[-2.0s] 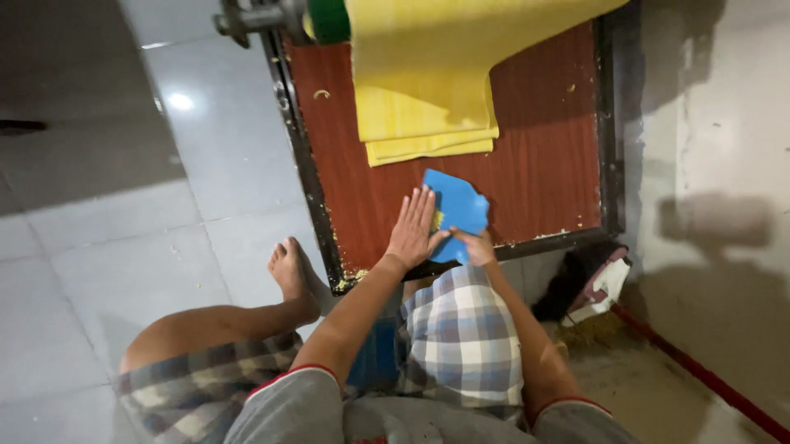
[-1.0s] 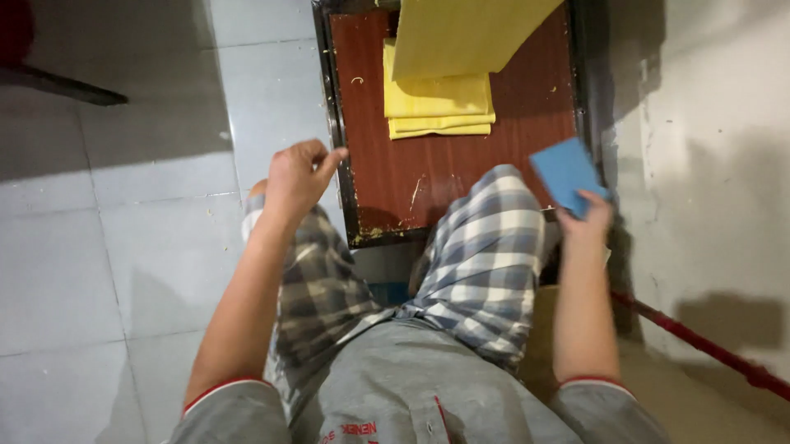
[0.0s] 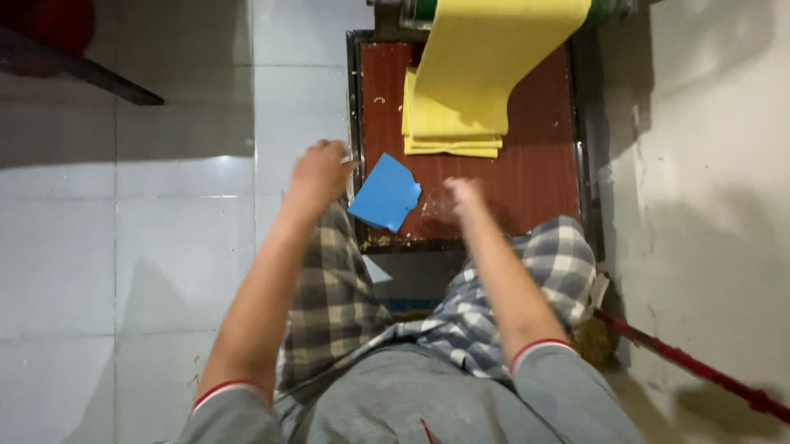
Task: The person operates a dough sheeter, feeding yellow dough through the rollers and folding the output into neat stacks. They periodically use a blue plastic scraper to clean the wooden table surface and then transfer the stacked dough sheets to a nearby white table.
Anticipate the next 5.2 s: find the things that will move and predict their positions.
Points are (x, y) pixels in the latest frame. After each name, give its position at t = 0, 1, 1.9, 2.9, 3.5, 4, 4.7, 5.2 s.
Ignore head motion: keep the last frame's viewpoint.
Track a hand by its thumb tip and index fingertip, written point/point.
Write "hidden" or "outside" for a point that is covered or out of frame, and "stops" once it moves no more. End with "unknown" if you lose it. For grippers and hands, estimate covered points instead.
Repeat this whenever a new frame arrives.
yellow dough sheet: (467, 84) (482, 63) (476, 79) (478, 64) (473, 90) (468, 99) (465, 89) (478, 59)
left hand: (356, 167)/(345, 158) (446, 44)/(413, 57) (431, 88)/(415, 76) (442, 48)/(408, 61) (425, 124)/(407, 126) (424, 135)/(406, 136) (420, 119)/(392, 91) (447, 57)/(444, 50)
right hand: (447, 182)/(465, 178) (558, 47)/(562, 48) (533, 67)/(549, 62) (546, 50)/(555, 47) (508, 104)/(516, 106) (491, 137)/(500, 137) (503, 115)/(526, 98) (554, 53)/(562, 50)

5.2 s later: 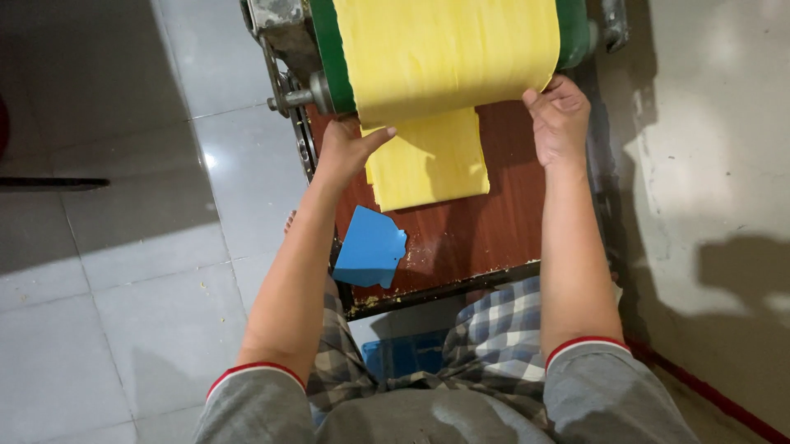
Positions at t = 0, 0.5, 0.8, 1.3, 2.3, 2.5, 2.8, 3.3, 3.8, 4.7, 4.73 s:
yellow dough sheet: (434, 111) (437, 114) (439, 118) (439, 120) (429, 122) (432, 116) (439, 113) (435, 119) (437, 124) (432, 127) (431, 127)
left hand: (393, 131)/(389, 114) (396, 128)/(396, 125) (405, 151)/(386, 152) (398, 169)/(381, 159) (377, 177)/(351, 155) (393, 135)/(376, 111) (399, 121)/(344, 137) (409, 146)/(398, 141) (399, 173)/(387, 170) (399, 201)/(373, 200) (397, 199)/(370, 196)
right hand: (527, 90)/(536, 85) (508, 102)/(513, 91) (486, 126)/(495, 123) (471, 157)/(484, 156) (471, 154)/(500, 122) (497, 102)/(516, 74) (511, 92)/(519, 75) (482, 127)/(488, 117) (465, 158)/(481, 157) (462, 195)/(491, 196) (463, 195)/(493, 196)

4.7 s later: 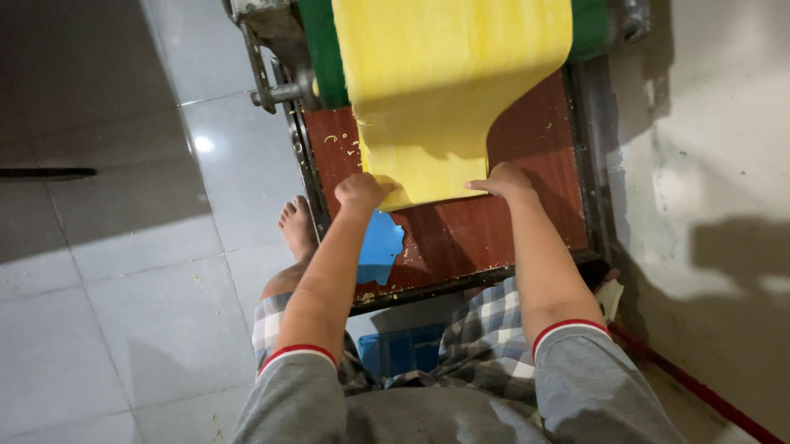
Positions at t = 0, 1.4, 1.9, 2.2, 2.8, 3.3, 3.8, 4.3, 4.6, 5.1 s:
left hand: (396, 193)/(369, 189) (400, 152)/(392, 153) (403, 187)/(383, 176) (404, 199)/(380, 187) (380, 166)/(349, 145) (404, 123)/(397, 104) (395, 144)/(386, 120) (398, 165)/(380, 166) (398, 184)/(381, 184) (401, 199)/(369, 197)
right hand: (465, 189)/(495, 191) (485, 130)/(499, 134) (473, 172)/(486, 164) (469, 188)/(481, 179) (474, 143)/(509, 131) (520, 89)/(527, 69) (491, 110)/(501, 96) (477, 150)/(486, 126) (469, 168)/(478, 152) (459, 180)/(488, 189)

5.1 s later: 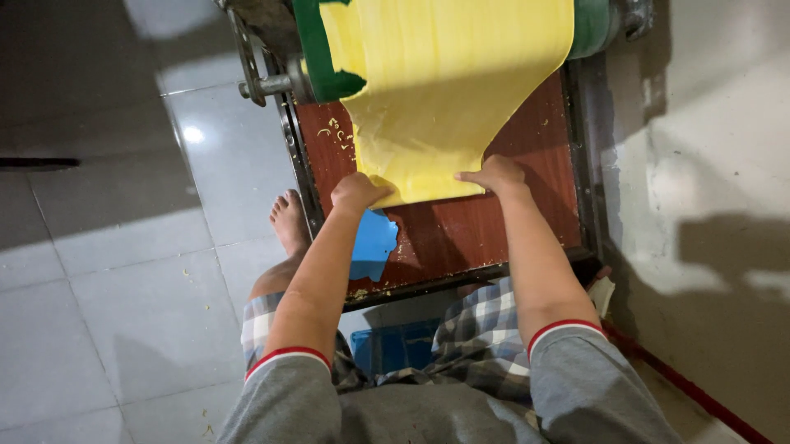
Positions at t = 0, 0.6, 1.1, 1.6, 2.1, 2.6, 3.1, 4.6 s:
left hand: (394, 196)/(362, 193) (383, 123)/(356, 81) (402, 125)/(399, 111) (401, 162)/(388, 144) (390, 187)/(380, 173) (391, 199)/(376, 196) (383, 146)/(339, 104) (389, 185)/(372, 169)
right hand: (453, 177)/(482, 186) (510, 88)/(521, 59) (501, 102)/(508, 77) (483, 135)/(489, 113) (469, 174)/(481, 157) (457, 199)/(479, 179) (471, 131)/(499, 96) (470, 178)/(489, 173)

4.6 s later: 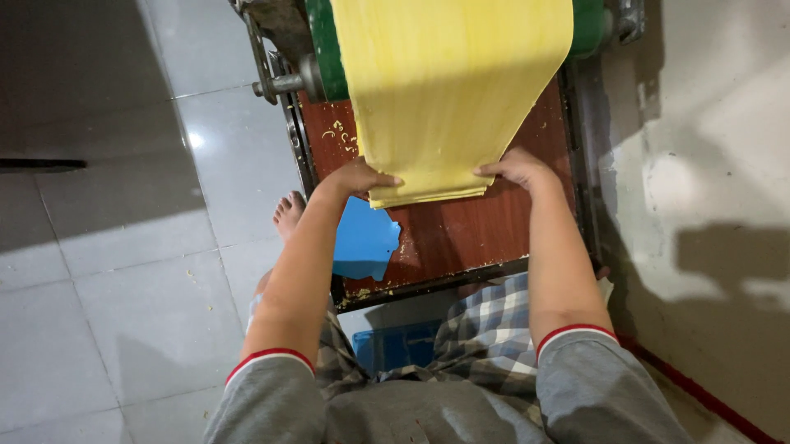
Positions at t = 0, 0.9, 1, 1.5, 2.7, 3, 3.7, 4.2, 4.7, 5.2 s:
yellow dough sheet: (439, 117) (429, 111) (429, 111) (441, 116) (431, 146) (437, 140) (457, 219) (474, 218) (439, 379) (39, 297)
left hand: (389, 181)/(372, 166) (382, 130)/(336, 92) (385, 120)/(345, 82) (400, 116)/(396, 127) (351, 136)/(360, 156) (393, 154)/(357, 157) (382, 181)/(391, 184) (420, 200)/(398, 206) outside/(240, 401) unknown
right hand: (468, 174)/(486, 170) (492, 109)/(529, 85) (501, 95)/(525, 67) (528, 91)/(525, 67) (472, 138)/(496, 137) (435, 141)/(483, 119) (456, 142)/(485, 151) (482, 190)/(500, 193) outside/(422, 435) outside

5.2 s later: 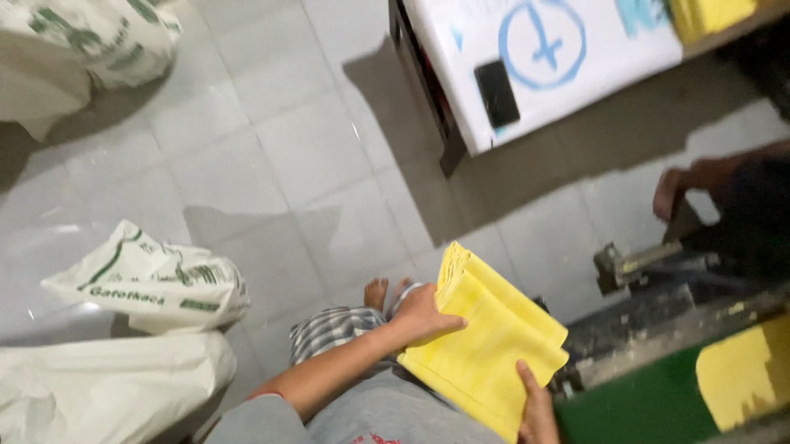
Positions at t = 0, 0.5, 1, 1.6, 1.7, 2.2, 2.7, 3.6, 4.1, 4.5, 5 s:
blue plastic scraper: (452, 355) (452, 355) (452, 355) (452, 355) (452, 355) (452, 355) (452, 355) (447, 351) outside outside (482, 443)
yellow dough sheet: (485, 339) (523, 184) outside outside outside outside hidden hidden hidden hidden hidden
left hand: (466, 320)/(452, 304) (524, 127)/(491, 129) outside outside outside (401, 123)/(398, 118) (380, 179)/(383, 172) (499, 329)/(510, 323) (438, 382)/(454, 380) (480, 337)/(492, 324) (422, 377)/(453, 362)
right hand: (520, 360)/(515, 351) (590, 149)/(577, 154) outside outside outside (545, 225)/(566, 213) (410, 363)/(413, 373) (426, 348)/(436, 375) outside outside (459, 433)/(478, 434)

